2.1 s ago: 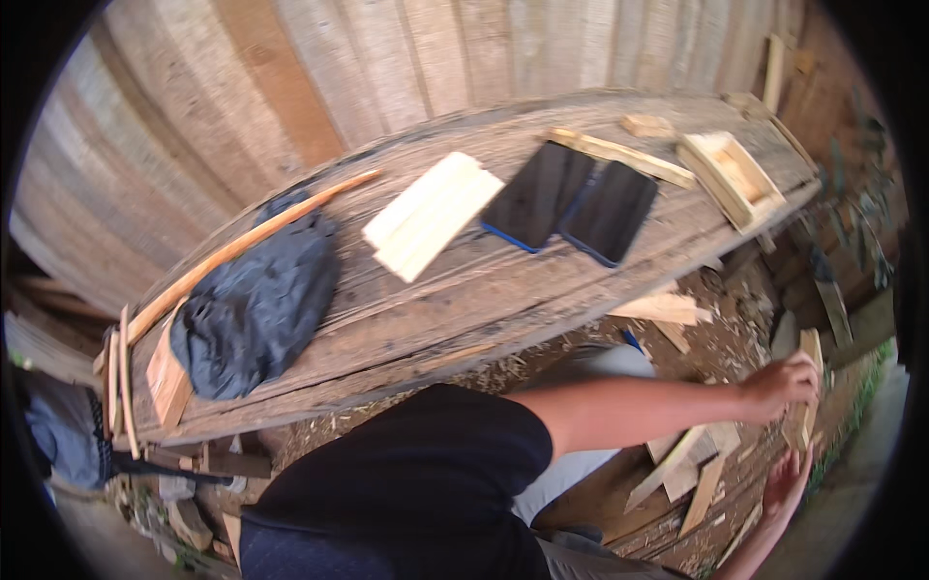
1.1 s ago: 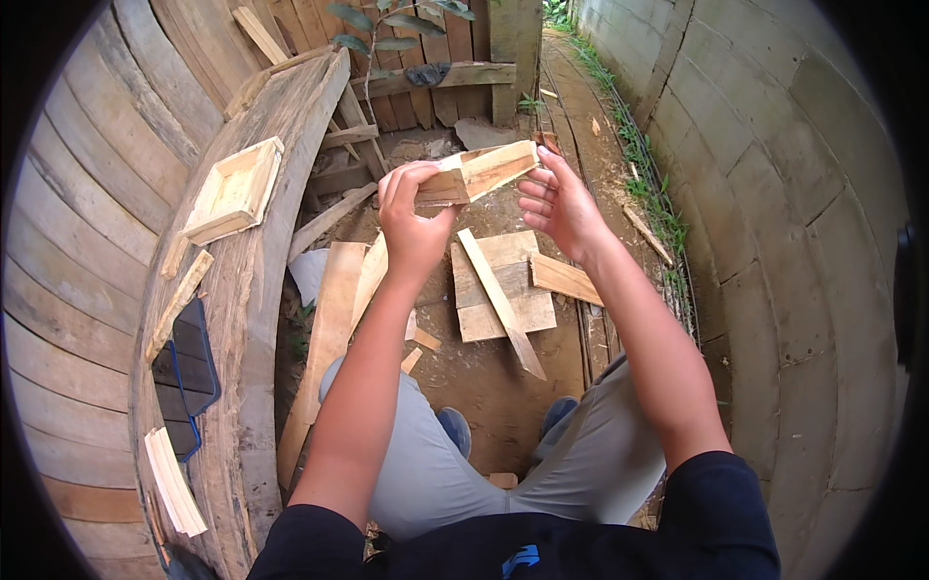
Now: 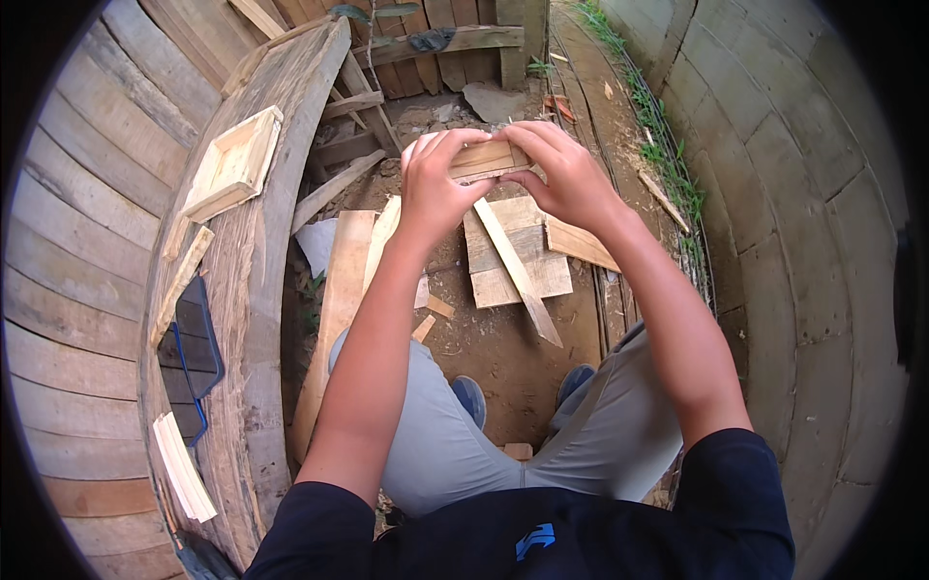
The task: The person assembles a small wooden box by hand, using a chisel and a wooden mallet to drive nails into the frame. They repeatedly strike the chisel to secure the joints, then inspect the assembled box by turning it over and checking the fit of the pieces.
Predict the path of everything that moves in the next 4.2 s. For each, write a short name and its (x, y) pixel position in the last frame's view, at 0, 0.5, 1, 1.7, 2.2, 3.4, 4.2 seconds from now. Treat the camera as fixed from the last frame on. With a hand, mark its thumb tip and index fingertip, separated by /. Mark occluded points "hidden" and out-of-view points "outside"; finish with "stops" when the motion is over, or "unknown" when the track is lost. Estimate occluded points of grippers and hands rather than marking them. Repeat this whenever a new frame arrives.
small wooden box with partial bottom: (486, 157) (480, 150) (477, 142) (477, 118) (490, 88) (461, 130) (469, 120)
left hand: (488, 177)/(484, 141) (467, 170)/(469, 132) (460, 167)/(464, 129) (463, 157)/(417, 103) (372, 116)/(425, 125) (435, 129)/(453, 136) (432, 148)/(441, 121)
right hand: (510, 174)/(506, 134) (513, 164)/(512, 126) (512, 161)/(512, 124) (545, 149)/(527, 117) (558, 131)/(543, 118) (525, 162)/(495, 138) (545, 120)/(546, 89)

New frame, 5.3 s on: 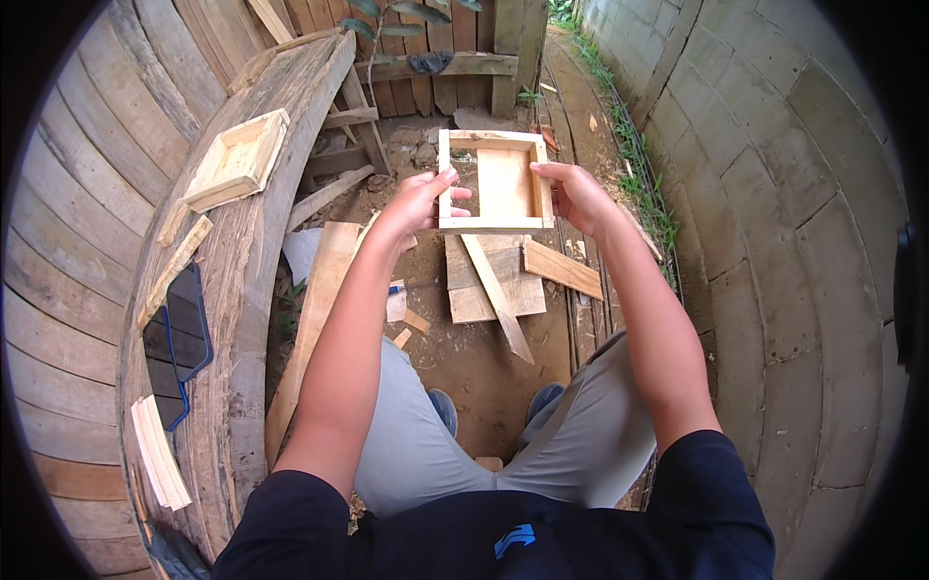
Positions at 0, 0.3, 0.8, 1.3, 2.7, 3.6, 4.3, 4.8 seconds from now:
small wooden box with partial bottom: (495, 181) (495, 181) (495, 183) (499, 186) (503, 174) (511, 164) (482, 133) (478, 119)
left hand: (455, 169)/(458, 180) (457, 172)/(458, 184) (458, 172)/(461, 186) (432, 153)/(453, 179) (431, 140)/(458, 145) (535, 207)/(512, 186) (467, 159)/(474, 158) (453, 153)/(456, 144)
right hand: (534, 166)/(527, 172) (534, 166)/(527, 170) (531, 165)/(526, 176) (533, 162)/(523, 175) (522, 181)/(502, 197) (533, 187)/(511, 191) (533, 143)/(521, 147) (528, 142)/(531, 131)

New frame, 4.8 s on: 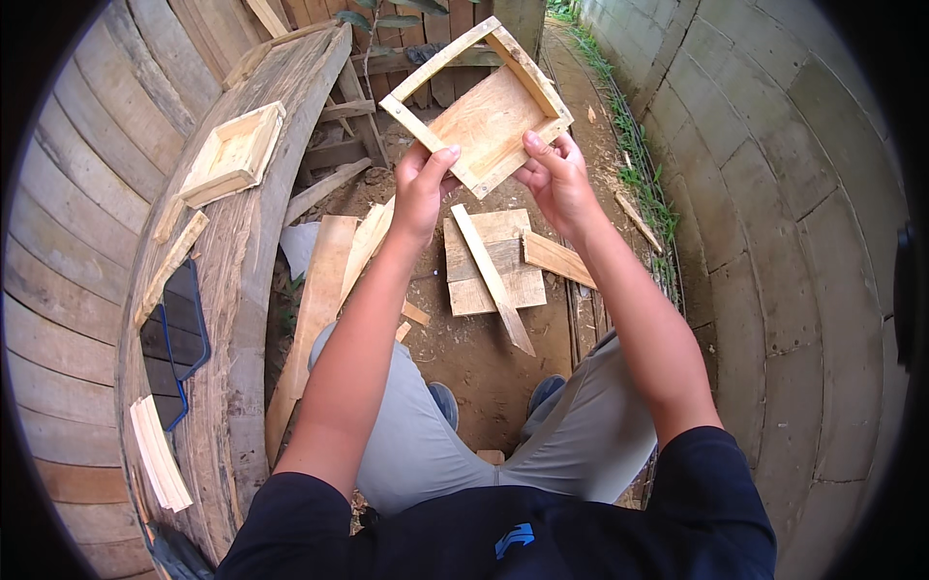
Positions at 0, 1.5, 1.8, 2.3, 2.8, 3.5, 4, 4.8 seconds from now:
small wooden box with partial bottom: (478, 109) (490, 139) (491, 130) (486, 128) (517, 159) (467, 143) (486, 145) (500, 162)
left hand: (452, 144)/(455, 134) (471, 171)/(440, 136) (486, 157)/(456, 152) (472, 148)/(461, 157) (483, 169)/(469, 144) (435, 143)/(455, 140) (425, 138)/(453, 137) (470, 159)/(468, 157)
right hand: (528, 132)/(531, 121) (513, 152)/(526, 142) (519, 142)/(526, 131) (526, 144)/(522, 129) (509, 163)/(520, 156) (508, 141)/(553, 121) (516, 138)/(555, 135) (507, 152)/(532, 144)

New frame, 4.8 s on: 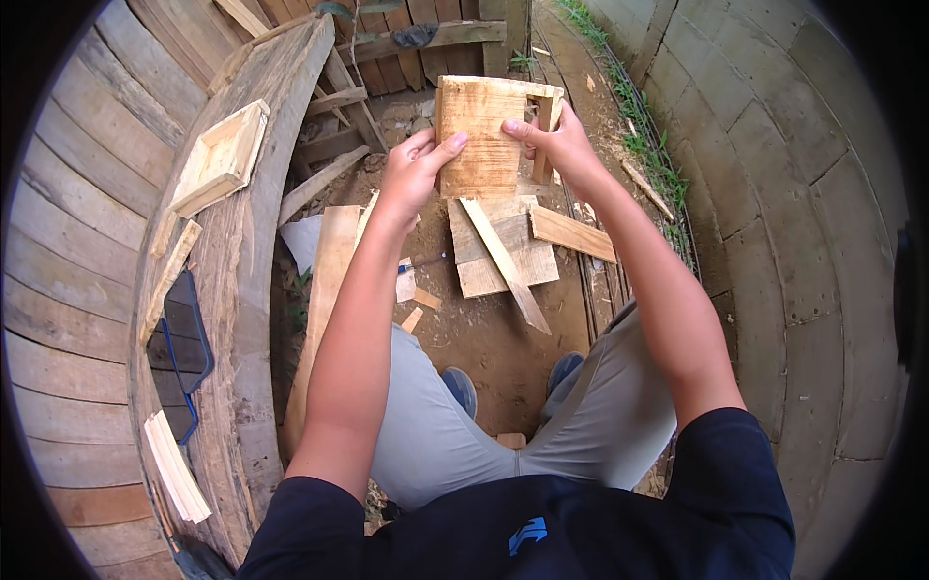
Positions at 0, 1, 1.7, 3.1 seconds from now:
left hand: (464, 135)/(463, 134) (488, 150)/(462, 118) (485, 139)/(452, 107) (484, 152)/(451, 105)
right hand: (503, 125)/(529, 115) (517, 133)/(550, 67) (511, 134)/(548, 67) (507, 143)/(536, 83)

